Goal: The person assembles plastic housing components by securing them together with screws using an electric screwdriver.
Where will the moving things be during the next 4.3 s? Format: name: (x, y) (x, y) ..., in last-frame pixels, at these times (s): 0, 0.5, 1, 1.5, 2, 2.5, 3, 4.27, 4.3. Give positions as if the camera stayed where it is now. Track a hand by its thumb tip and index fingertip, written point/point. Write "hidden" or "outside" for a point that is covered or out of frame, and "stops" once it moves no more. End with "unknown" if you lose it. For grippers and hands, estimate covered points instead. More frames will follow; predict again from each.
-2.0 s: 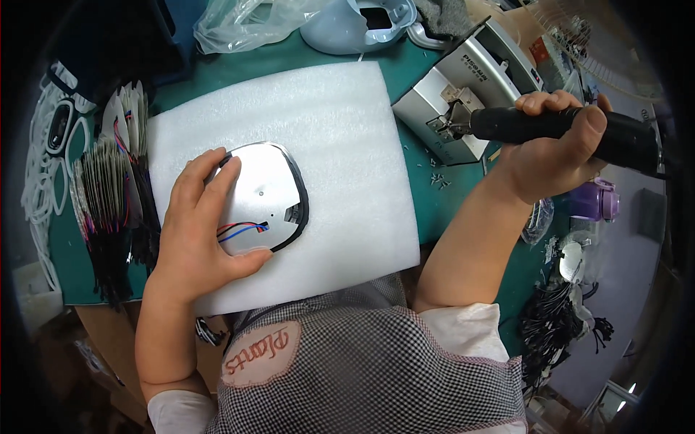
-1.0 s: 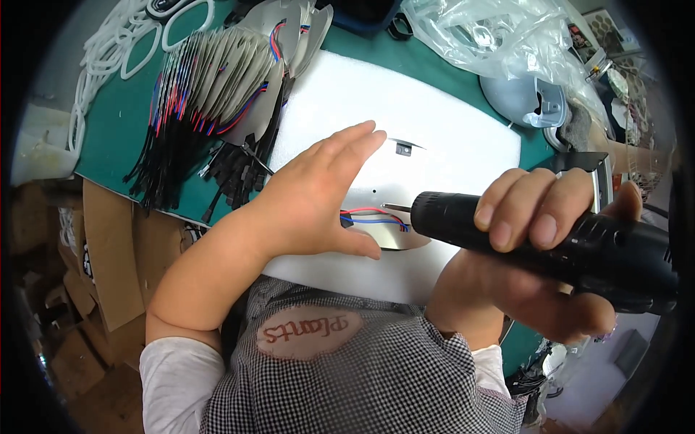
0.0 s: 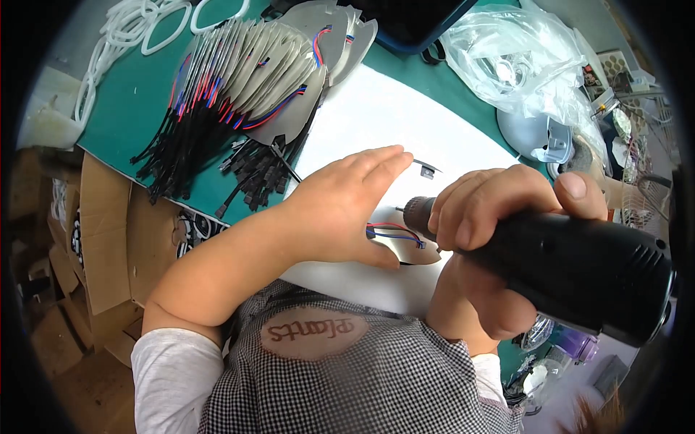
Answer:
black electric screwdriver: (538, 255) (538, 257) (548, 245) (532, 237) (512, 212) (512, 216) (508, 214) stops
black housing with wired metal plate: (406, 210) (406, 210) (406, 213) (416, 215) (337, 260) (165, 239) hidden hidden hidden
left hand: (388, 253)/(404, 153) (389, 254)/(403, 154) (384, 261)/(409, 153) (384, 260)/(406, 158) (321, 303)/(290, 222) (168, 245)/(158, 247) (144, 226)/(136, 230) outside unknown
right hand: (556, 353)/(606, 156) (527, 334)/(577, 151) (596, 303)/(603, 183) (574, 238)/(559, 190) (551, 204)/(531, 172) (553, 206)/(532, 173) (547, 201)/(531, 172) (539, 203)/(520, 174) (538, 203)/(520, 175)

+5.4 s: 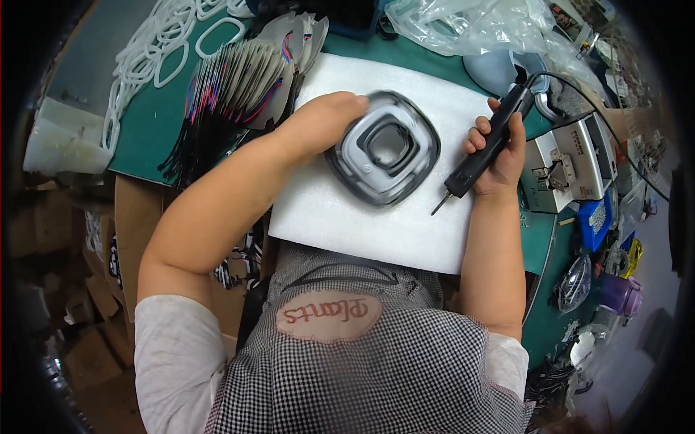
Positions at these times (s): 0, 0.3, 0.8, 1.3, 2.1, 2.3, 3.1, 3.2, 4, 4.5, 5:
black and silver square housing: (386, 148) (380, 164) (390, 166) stops
clear plastic lens: hidden hidden hidden hidden (447, 17) (419, 51) (394, 165) stops
left hand: (365, 101)/(371, 115) (346, 189)/(358, 194) (371, 198)/(381, 174) (450, 23)/(453, 18) (463, 18)/(461, 14) (435, 42)/(426, 41) (392, 155)/(384, 150) (391, 156)/(384, 151) (378, 214)/(394, 174) (387, 205)/(399, 169) (260, 10)/outside
right hand: (519, 116)/(490, 102) (519, 118)/(490, 105) (520, 115)/(492, 101) (512, 119)/(488, 106) (505, 115)/(482, 105) (505, 114)/(481, 103) (513, 107)/(484, 98) (514, 106)/(484, 98) (513, 111)/(483, 98) stops

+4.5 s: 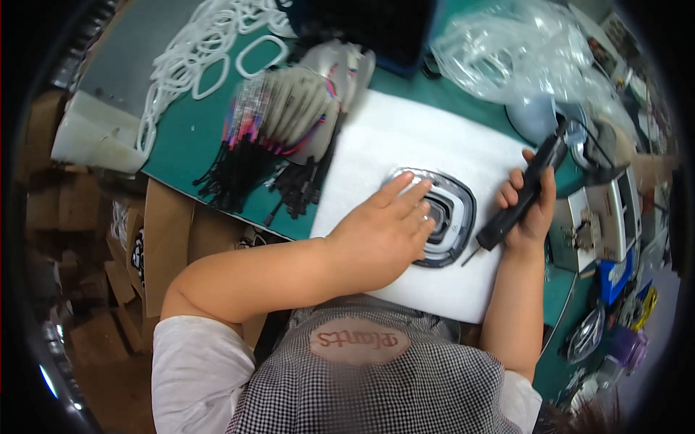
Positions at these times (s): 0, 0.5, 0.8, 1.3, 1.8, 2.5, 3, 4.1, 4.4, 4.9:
small black square ring: hidden hidden hidden (328, 34) (414, 198) (424, 215) stops
left hand: (415, 255)/(430, 221) (298, 36)/(304, 21) (322, 34)/(339, 27) (325, 18)/(335, 7) (390, 216)/(399, 202) (400, 229)/(410, 223) (400, 223)/(413, 216) (404, 224)/(408, 219) (420, 232)/(435, 186) (340, 138)/(332, 101)

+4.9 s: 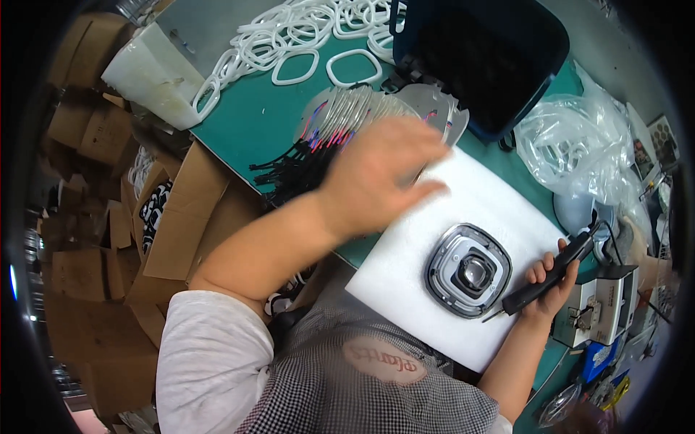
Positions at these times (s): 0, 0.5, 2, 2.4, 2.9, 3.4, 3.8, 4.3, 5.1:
black electric screwdriver: (547, 278) (548, 274) (606, 356) (614, 376) (612, 367) (605, 349) (584, 343) (577, 325) (585, 342)
metal plate with wires: hidden hidden (297, 113) (201, 57) (217, 61) (329, 131) (468, 258) (479, 278) (463, 246)
left hand: (439, 188)/(444, 153) (344, 94)/(344, 68) (313, 92)/(296, 84) (195, 56)/(202, 40) (219, 67)/(213, 37) (323, 201)/(333, 80) (437, 290)/(479, 225) (452, 305)/(502, 252) (424, 277)/(480, 215)
right hand: (577, 261)/(561, 239) (577, 261)/(561, 238) (618, 386)/(640, 331) unknown

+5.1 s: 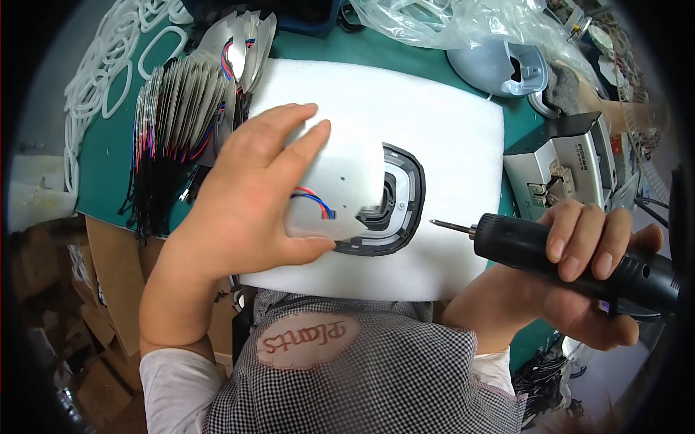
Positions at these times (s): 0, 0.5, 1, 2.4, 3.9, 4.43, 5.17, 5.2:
black electric screwdriver: (573, 263) (553, 251) (533, 246) (494, 268) (551, 200) (533, 192) (539, 217) (540, 215)
metal plate with wires: (328, 177) (373, 202) hidden (370, 206) stops
left hand: (304, 235)/(326, 127) (361, 247)/(391, 156) unknown
right hand: (602, 359)/(655, 224) (573, 373)/(651, 197) (543, 385)/(640, 194) (412, 385)/(488, 117) (626, 254)/(533, 32) (604, 263)/(535, 52) (525, 306)/(517, 51) (536, 307)/(524, 54)

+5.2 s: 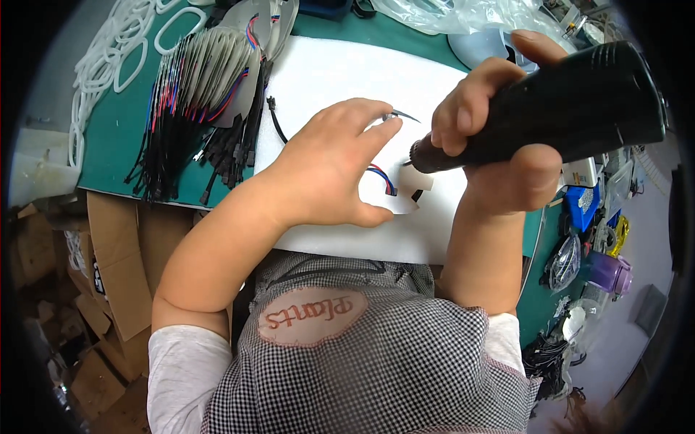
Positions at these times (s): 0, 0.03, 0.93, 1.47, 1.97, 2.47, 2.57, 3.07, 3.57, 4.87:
black electric screwdriver: (532, 117) (532, 116) (527, 120) (528, 120) (521, 104) (528, 128) (528, 127) (526, 176) (529, 178) (533, 174)
right hand: (538, 161)/(502, 16) (547, 164)/(507, 18) (549, 185)/(500, 22) (561, 172)/(498, 18) (531, 148)/(494, 5) (539, 179)/(504, 23) (555, 186)/(522, 29) (565, 272)/(625, 141) (600, 262)/(629, 131) (603, 257)/(624, 128)

